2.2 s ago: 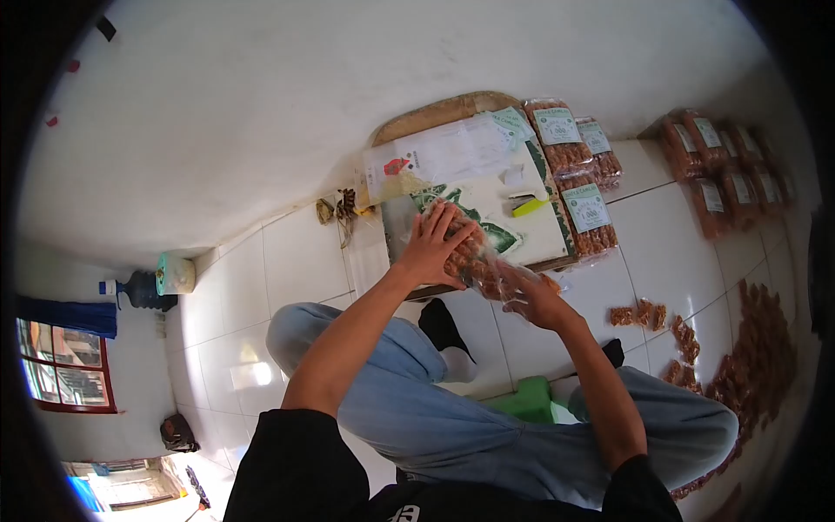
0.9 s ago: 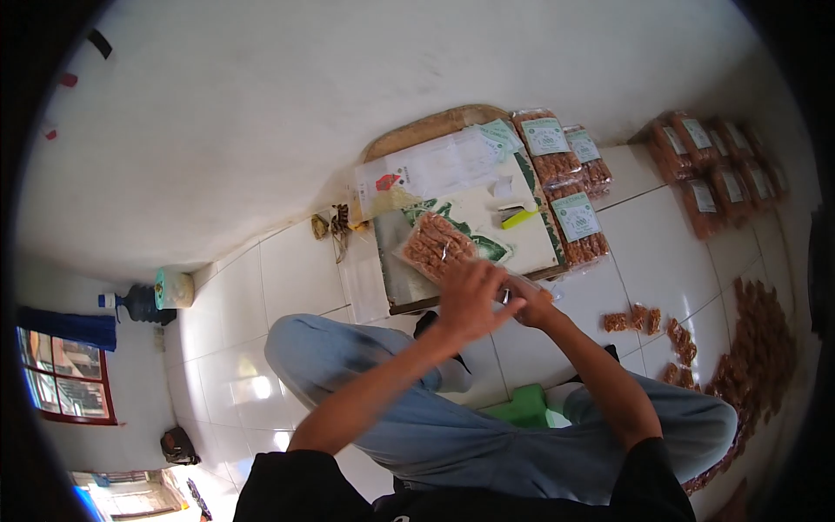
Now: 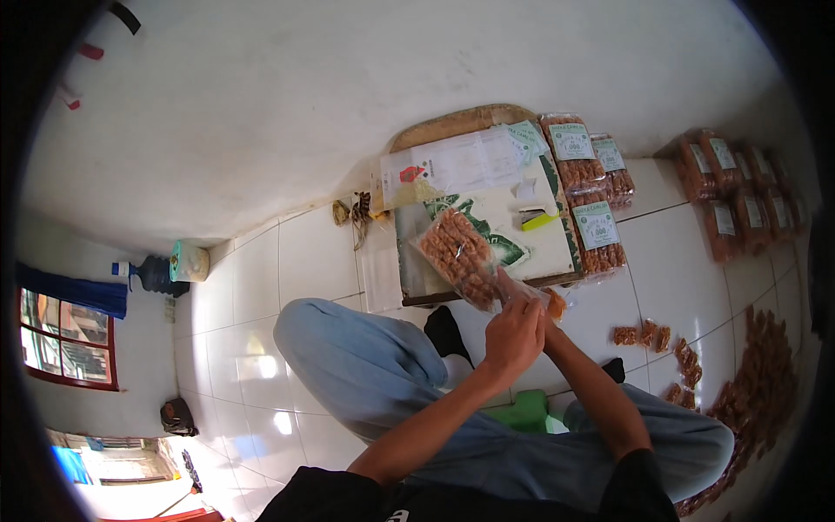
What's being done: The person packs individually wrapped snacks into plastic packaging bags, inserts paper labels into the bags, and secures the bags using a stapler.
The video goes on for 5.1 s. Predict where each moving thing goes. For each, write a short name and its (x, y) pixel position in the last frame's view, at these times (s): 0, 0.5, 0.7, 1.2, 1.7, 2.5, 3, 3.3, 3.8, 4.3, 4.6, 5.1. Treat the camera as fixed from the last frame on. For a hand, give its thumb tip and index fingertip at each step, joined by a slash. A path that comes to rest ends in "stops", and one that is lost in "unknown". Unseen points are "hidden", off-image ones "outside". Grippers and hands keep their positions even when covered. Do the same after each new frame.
clear plastic bag of snacks: (463, 258) (462, 260) (467, 260) (466, 252) (467, 248) (475, 249) (475, 252) (470, 248) (469, 242) hidden hidden hidden
handful of wrapped brown snacks: (480, 287) (484, 287) (483, 289) (483, 276) (485, 274) (488, 270) (490, 272) (486, 274) hidden hidden hidden hidden
handful of wrapped brown snacks: (637, 334) (637, 334) (637, 334) (637, 334) (637, 334) (637, 334) (637, 334) (637, 334) (637, 334) (638, 337) (655, 330) (636, 333)
left hand: (540, 313)/(538, 310) (536, 314)/(537, 306) (480, 274)/(474, 237) (472, 302)/(469, 227) (473, 295)/(467, 217) (481, 297)/(471, 214) (486, 244)/(467, 212) (484, 240)/(458, 210) (487, 245)/(454, 215) unknown
right hand: (503, 301)/(499, 271) (506, 309)/(499, 275) (495, 309)/(496, 274) (495, 286)/(493, 261) (502, 298)/(497, 266) (492, 293)/(494, 259) (502, 281)/(499, 256) (500, 274)/(492, 257) (546, 325)/(534, 309) (639, 330)/(655, 326) (651, 333)/(668, 321) (634, 331)/(646, 328)

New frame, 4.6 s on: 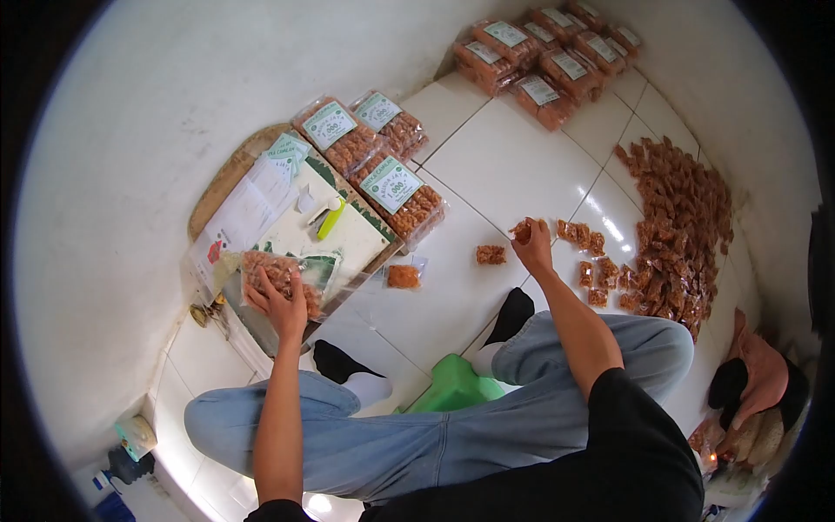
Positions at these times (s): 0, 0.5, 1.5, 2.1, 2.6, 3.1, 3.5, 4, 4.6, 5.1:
clear plastic bag of snacks: hidden hidden hidden hidden hidden hidden hidden (279, 282) (266, 294) (266, 294)
handful of wrapped brown snacks: (521, 234) (503, 248) (491, 257) (489, 256) (498, 265) (537, 230) (514, 253) (514, 251) (391, 235) (377, 325)
small wrapped snack packet: (539, 233) (539, 233) (539, 233) (539, 233) (539, 233) (542, 226) (529, 237) (520, 242) (507, 260) (507, 260)
right hand: (519, 239)/(528, 217) (499, 248)/(511, 237) (492, 241)/(488, 249) (503, 256)/(491, 245) (501, 275)/(500, 259) (533, 233)/(547, 223) (526, 251)/(534, 231) (506, 247)/(534, 239) (376, 260)/(371, 203) (369, 325)/(375, 299)

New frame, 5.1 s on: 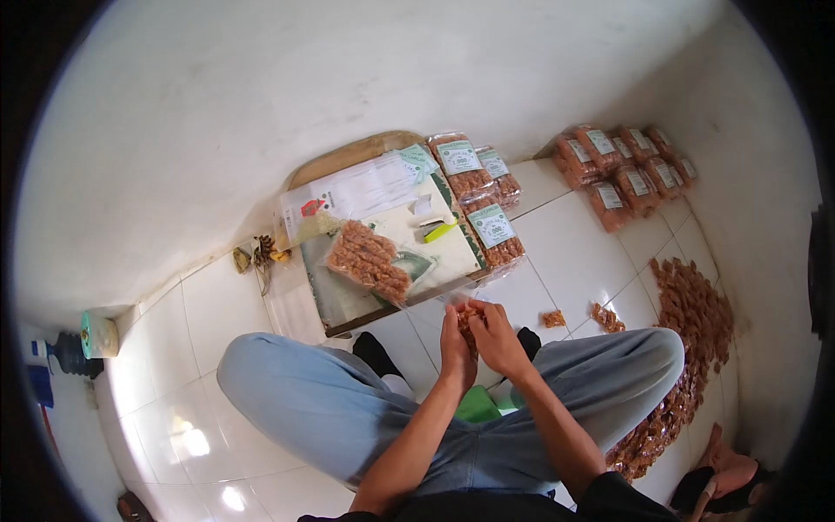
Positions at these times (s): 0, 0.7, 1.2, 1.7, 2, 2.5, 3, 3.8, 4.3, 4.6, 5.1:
handful of wrapped brown snacks: (468, 321) (499, 308) (483, 315) (471, 317) (492, 321) (464, 299) (432, 288) (441, 276) (439, 275) (430, 270) (420, 268)
left hand: (446, 306)/(467, 301) (464, 305)/(443, 292) (458, 316)/(451, 299) (456, 306)/(451, 302) (464, 320)/(456, 303) (458, 309)/(457, 305) (460, 308)/(457, 305) (414, 263)/(406, 262) (436, 291)/(424, 252) (439, 295)/(433, 246) (402, 234)/(391, 222)
right hand: (473, 315)/(478, 299) (490, 319)/(503, 299) (487, 316)/(485, 311) (477, 311)/(470, 310) (491, 323)/(500, 313) (465, 300)/(461, 295) (445, 303)/(442, 278) (442, 286)/(456, 267) (435, 286)/(441, 266) (435, 282)/(437, 260) (432, 274)/(435, 267)

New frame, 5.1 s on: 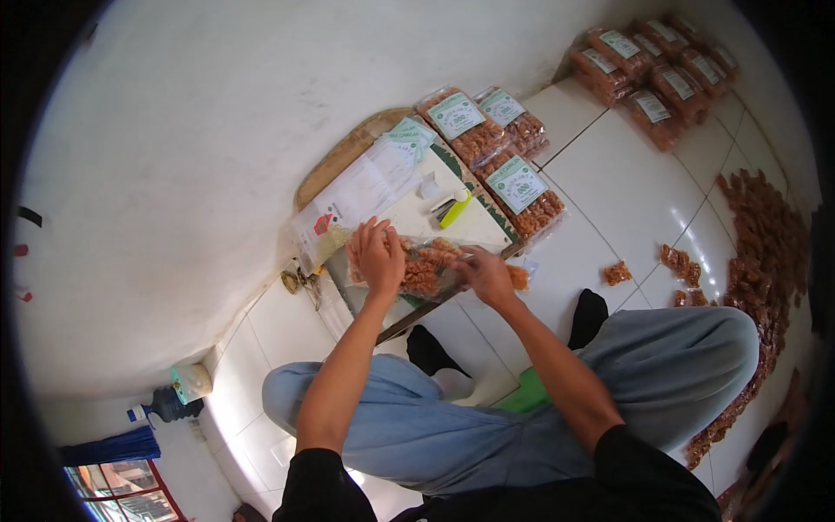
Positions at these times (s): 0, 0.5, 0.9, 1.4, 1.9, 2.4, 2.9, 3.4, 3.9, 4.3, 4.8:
left hand: (407, 234)/(395, 221) (411, 239)/(399, 231) (444, 242)/(444, 238) (396, 231)/(391, 228) (405, 247)/(384, 235) (411, 250)/(387, 236) (412, 248)/(385, 235) (417, 296)/(393, 246) (434, 310)/(406, 249) (436, 315)/(413, 248) (431, 312)/(413, 249)
right hand: (455, 266)/(459, 254) (453, 261)/(453, 256) (455, 257)/(450, 250) (446, 259)/(448, 257) (446, 264)/(447, 258) (442, 260)/(442, 255) (450, 260)/(451, 259) (452, 283)/(449, 282) (441, 296)/(451, 288) (453, 276)/(451, 263) (445, 254)/(446, 257)

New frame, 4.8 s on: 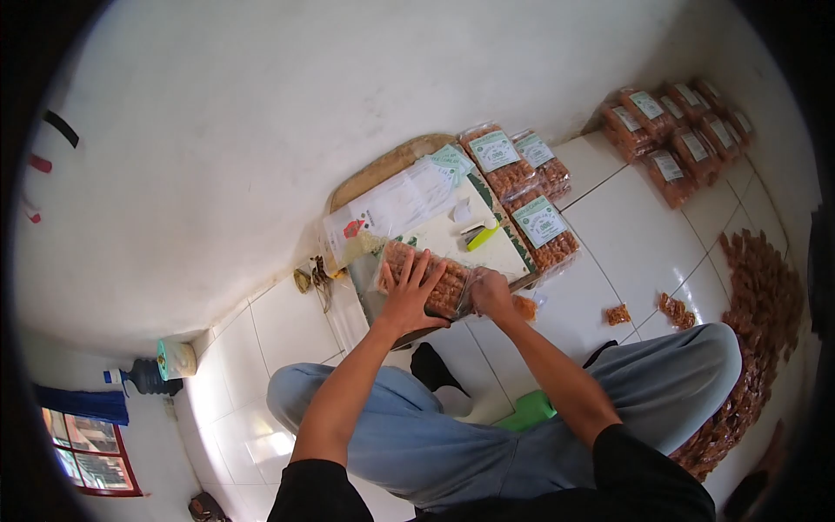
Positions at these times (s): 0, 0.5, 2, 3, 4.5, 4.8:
clear plastic bag of snacks: (425, 279) (433, 280) (408, 267) (402, 283) (415, 276) (416, 278)
green and white paper label: hidden hidden (449, 158) (509, 253) (497, 284) (504, 290)
left hand: (448, 325)/(442, 264) (470, 312)/(456, 256) (457, 309)/(433, 244) (488, 272)/(493, 273) (505, 314)/(496, 315) (506, 322)/(499, 323)
right hand: (469, 274)/(468, 277) (506, 301)/(494, 292) (451, 165)/(462, 162) (535, 257)/(535, 256) (505, 280)/(499, 275) (511, 289)/(508, 289)

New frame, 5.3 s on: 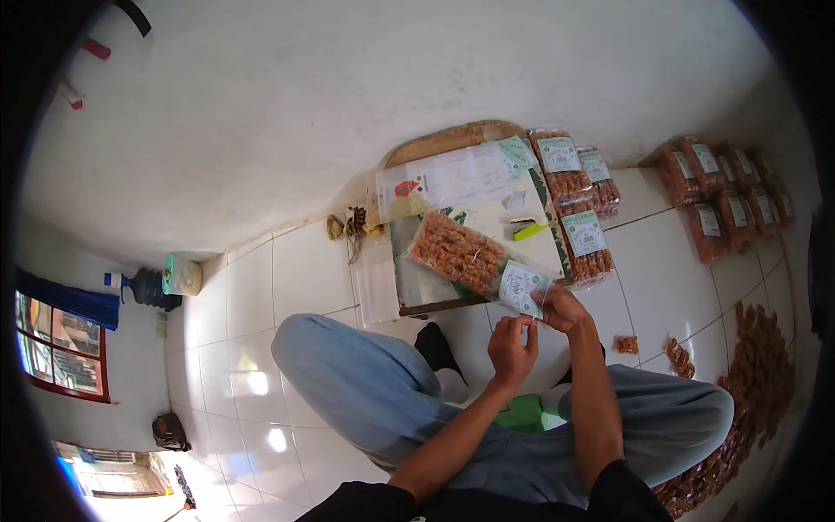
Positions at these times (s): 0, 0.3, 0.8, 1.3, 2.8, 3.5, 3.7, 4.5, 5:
green and white paper label: (524, 288) (512, 278) (501, 271) (489, 274) (482, 276) (478, 270) stops
left hand: (534, 323)/(528, 322) (534, 324)/(529, 325) (506, 289)/(494, 276) (454, 250)/(426, 221) (470, 255)/(429, 218) (459, 262)/(429, 220) (454, 279)/(429, 222) (451, 287)/(430, 221) (459, 290)/(434, 219)
right hand: (534, 291)/(523, 283) (521, 280)/(514, 271) (511, 281)/(507, 285) (496, 282)/(500, 290) (499, 310)/(484, 281) (499, 305)/(474, 272) (498, 303)/(479, 271) (492, 294)/(464, 268) (495, 296)/(467, 276)

